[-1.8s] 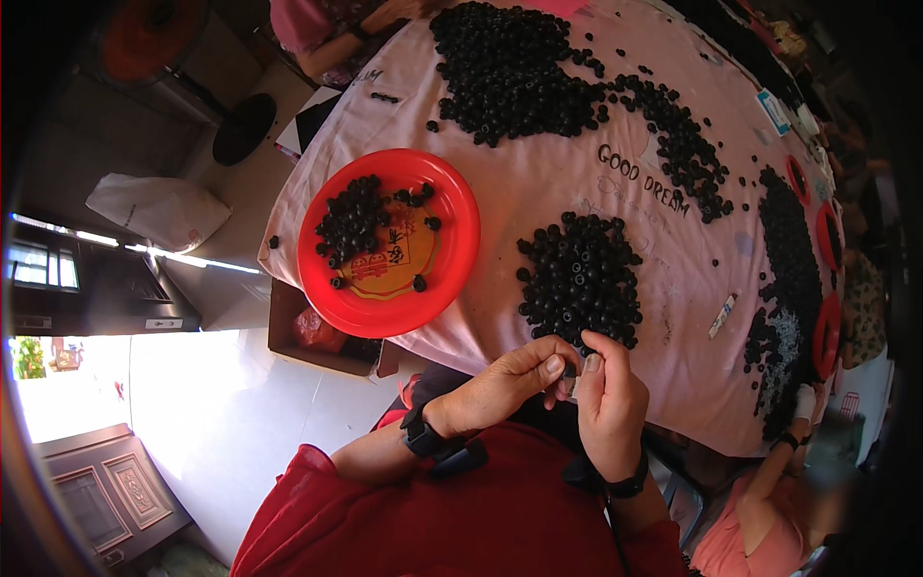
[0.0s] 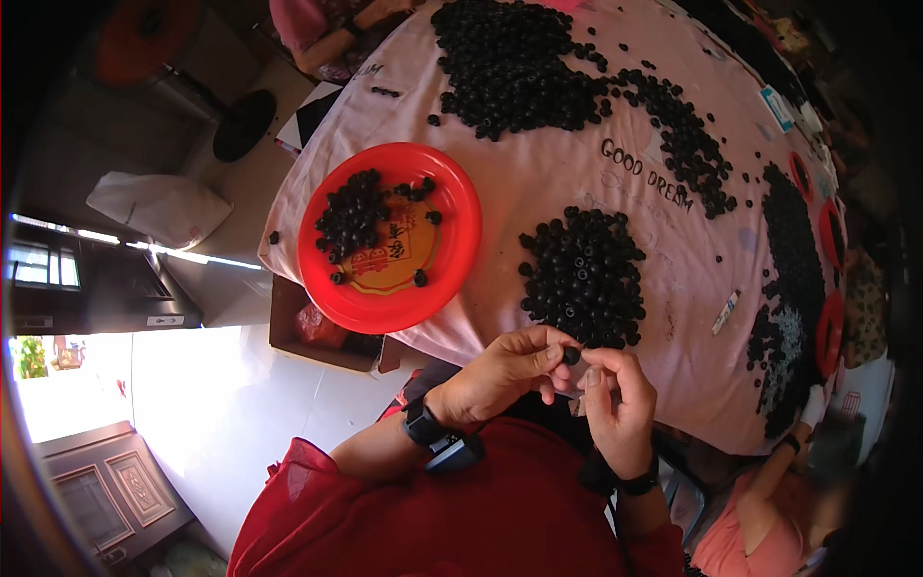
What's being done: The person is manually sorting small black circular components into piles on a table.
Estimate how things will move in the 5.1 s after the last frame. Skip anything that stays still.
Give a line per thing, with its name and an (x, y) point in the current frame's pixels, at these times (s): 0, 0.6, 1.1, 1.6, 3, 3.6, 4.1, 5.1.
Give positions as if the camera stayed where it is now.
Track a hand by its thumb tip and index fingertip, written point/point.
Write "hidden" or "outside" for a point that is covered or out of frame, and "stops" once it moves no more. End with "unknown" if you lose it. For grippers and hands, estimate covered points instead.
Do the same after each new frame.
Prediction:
small black ring component: (571, 355) (574, 354) (568, 360) (568, 365) (571, 369) (568, 378) (566, 369) (569, 371)
small trimming blade with white wrapped handle: (580, 398) (580, 396) (573, 393) (571, 395) (574, 387) (608, 366) (578, 387) (574, 388)
left hand: (554, 348)/(575, 348) (558, 346)/(579, 346) (558, 350)/(577, 358) (562, 356)/(577, 366) stops
right hand: (591, 371)/(587, 357) (592, 367)/(590, 353) (579, 364)/(584, 352) (580, 362)/(583, 354) (588, 349)/(586, 342) (622, 336)/(618, 327) (591, 353)/(588, 347) (585, 352)/(584, 347)

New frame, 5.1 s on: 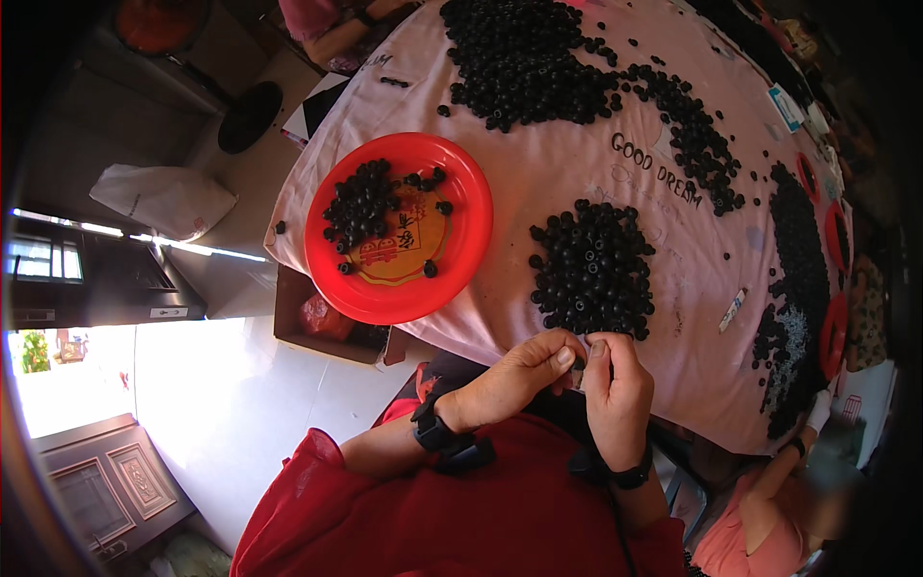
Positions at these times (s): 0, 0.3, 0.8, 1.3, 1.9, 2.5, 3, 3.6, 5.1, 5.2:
small black ring component: (578, 365) (578, 362) (571, 359) (522, 297) hidden hidden hidden hidden hidden hidden
small trimming blade with white wrapped handle: (583, 382) (582, 380) (602, 379) (604, 368) (605, 366) (607, 365) (614, 378) (609, 381) (601, 380) (597, 379)
left hand: (572, 352)/(588, 366) (570, 352)/(586, 364) (566, 346)/(580, 362) (495, 291)/(522, 296) (529, 291)/(534, 254) (546, 292)/(539, 275) (581, 336)/(600, 326) (571, 333)/(593, 327) (574, 346)/(593, 355) (573, 346)/(592, 356)
right hand: (595, 346)/(594, 341) (597, 344)/(595, 339) (616, 343)/(611, 339) (615, 336)/(612, 334) (616, 337)/(612, 335) (617, 337)/(614, 337) (628, 345)/(622, 341) (623, 349)/(618, 345) (616, 350)/(613, 335) (614, 349)/(611, 334)

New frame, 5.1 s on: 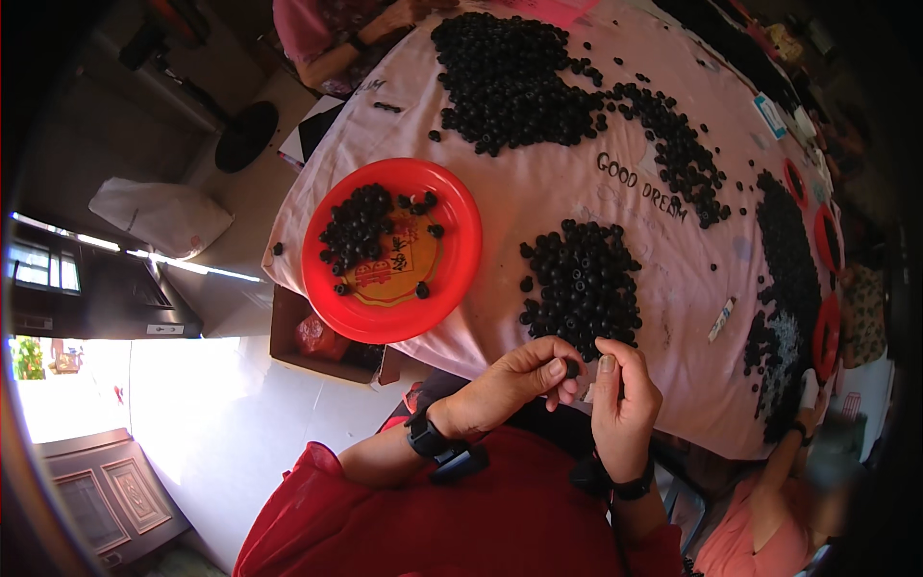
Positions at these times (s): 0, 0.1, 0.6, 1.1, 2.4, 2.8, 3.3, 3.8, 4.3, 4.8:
small trimming blade with white wrapped handle: (590, 392) (587, 392) (576, 391) (573, 391) (617, 373) (600, 385) (576, 400) (568, 405) stops
left hand: (562, 361)/(582, 369) (562, 360)/(581, 370) (560, 362)/(582, 372) (560, 364)/(583, 373) (554, 370)/(572, 378) (549, 358)/(574, 358) (548, 356)/(570, 371) (552, 359)/(567, 382) stops
right hand: (604, 363)/(601, 349) (602, 362)/(598, 348) (591, 360)/(592, 339) (589, 358)/(591, 340) (634, 344)/(627, 330) (621, 353)/(612, 342) (587, 370)/(581, 359) (573, 373)/(573, 363) stops

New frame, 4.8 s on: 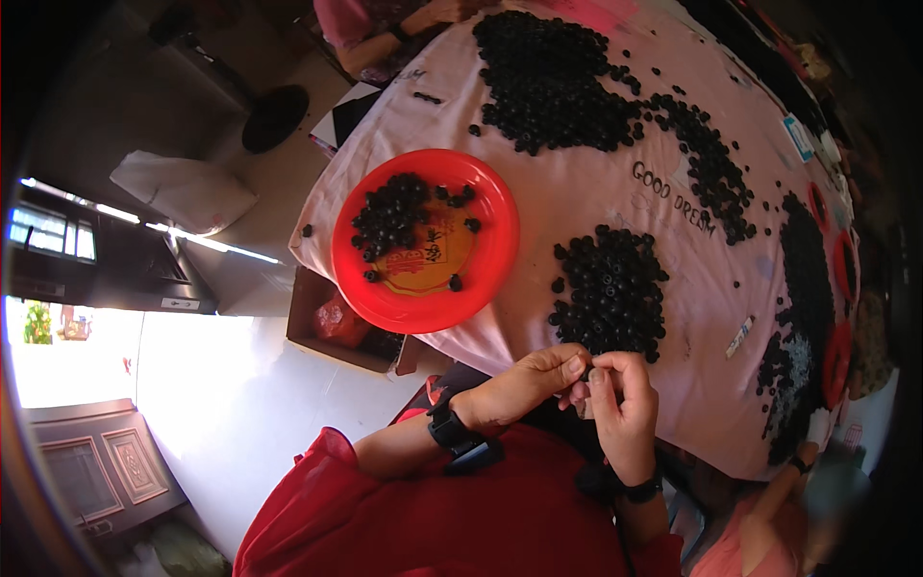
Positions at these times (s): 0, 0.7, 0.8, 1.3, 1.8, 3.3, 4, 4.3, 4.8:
small black ring component: hidden hidden hidden hidden (587, 364) (569, 426) (603, 402) (628, 385) (588, 373)
small trimming blade with white wrapped handle: (588, 407) (618, 393) (622, 392) (622, 395) (621, 407) (575, 487) (581, 481) (565, 472) (585, 452)
left hand: (580, 357)/(590, 382) (552, 327)/(552, 306) (550, 327)/(544, 306) (556, 321)/(544, 310) (580, 351)/(593, 351) (566, 416)/(579, 419) (599, 390)/(615, 397) (619, 371)/(638, 376) (573, 356)/(596, 361)

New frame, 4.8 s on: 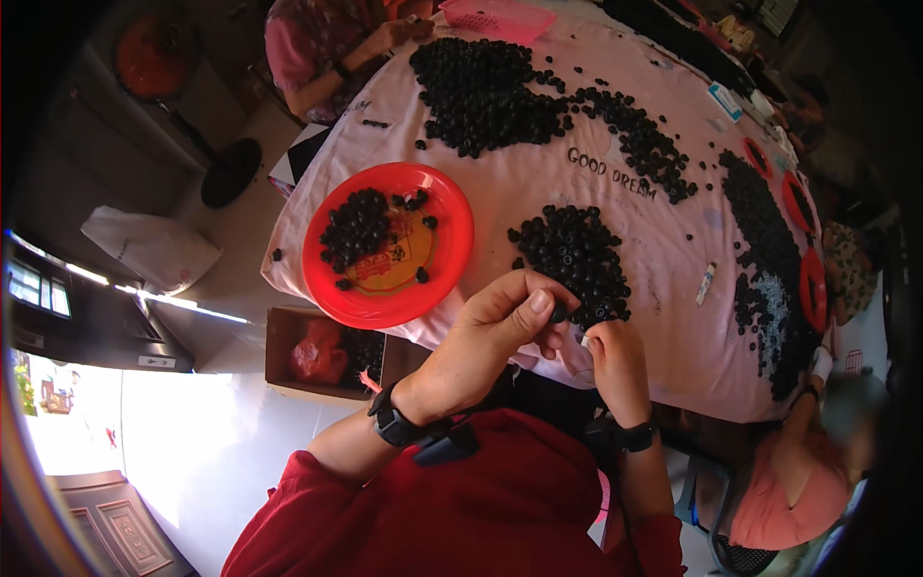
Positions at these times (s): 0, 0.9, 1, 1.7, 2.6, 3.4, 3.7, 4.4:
small black ring component: (558, 310) (551, 311) (550, 310) (551, 303) (504, 353) (536, 332) (537, 319) (565, 322)
small trimming blade with white wrapped handle: (579, 398) (602, 346) (602, 346) (602, 346) (602, 346) (597, 340) (584, 283) (590, 276)
left hand: (539, 296)/(563, 300) (531, 295)/(558, 299) (530, 295)/(556, 299) (533, 289)/(557, 294) (490, 341)/(510, 344) (523, 319)/(547, 332) (521, 302)/(546, 317) (554, 309)/(573, 325)
right hand: (592, 339)/(592, 337) (502, 394)/(492, 376) (503, 393)/(496, 379) (554, 395)/(551, 389) (578, 388)/(579, 375) (598, 364)/(605, 351) (594, 335)/(593, 322) (566, 339)/(578, 314)

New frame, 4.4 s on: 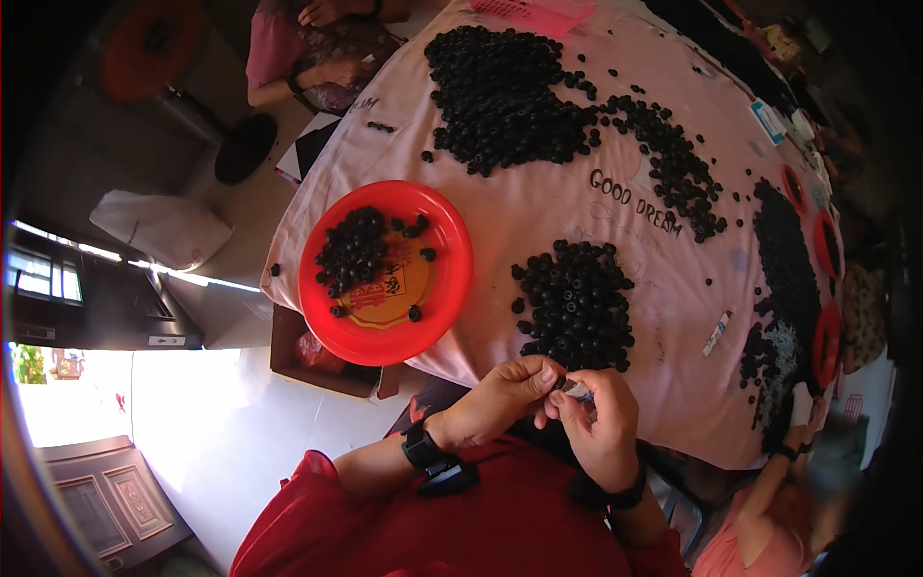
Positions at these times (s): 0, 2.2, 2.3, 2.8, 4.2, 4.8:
small trimming blade with white wrapped handle: (575, 389) (619, 367) (605, 388) (585, 401) (555, 423) (554, 407)
left hand: (548, 368)/(566, 382) (546, 387)/(559, 400) (541, 368)/(558, 378) (536, 363)/(559, 366) (544, 382)/(560, 388) (535, 374)/(558, 382)
right hand: (555, 399)/(571, 377) (629, 349)/(626, 333) (630, 357)/(625, 342) (603, 370)/(595, 354) (569, 384)/(568, 381) (576, 375)/(571, 361)

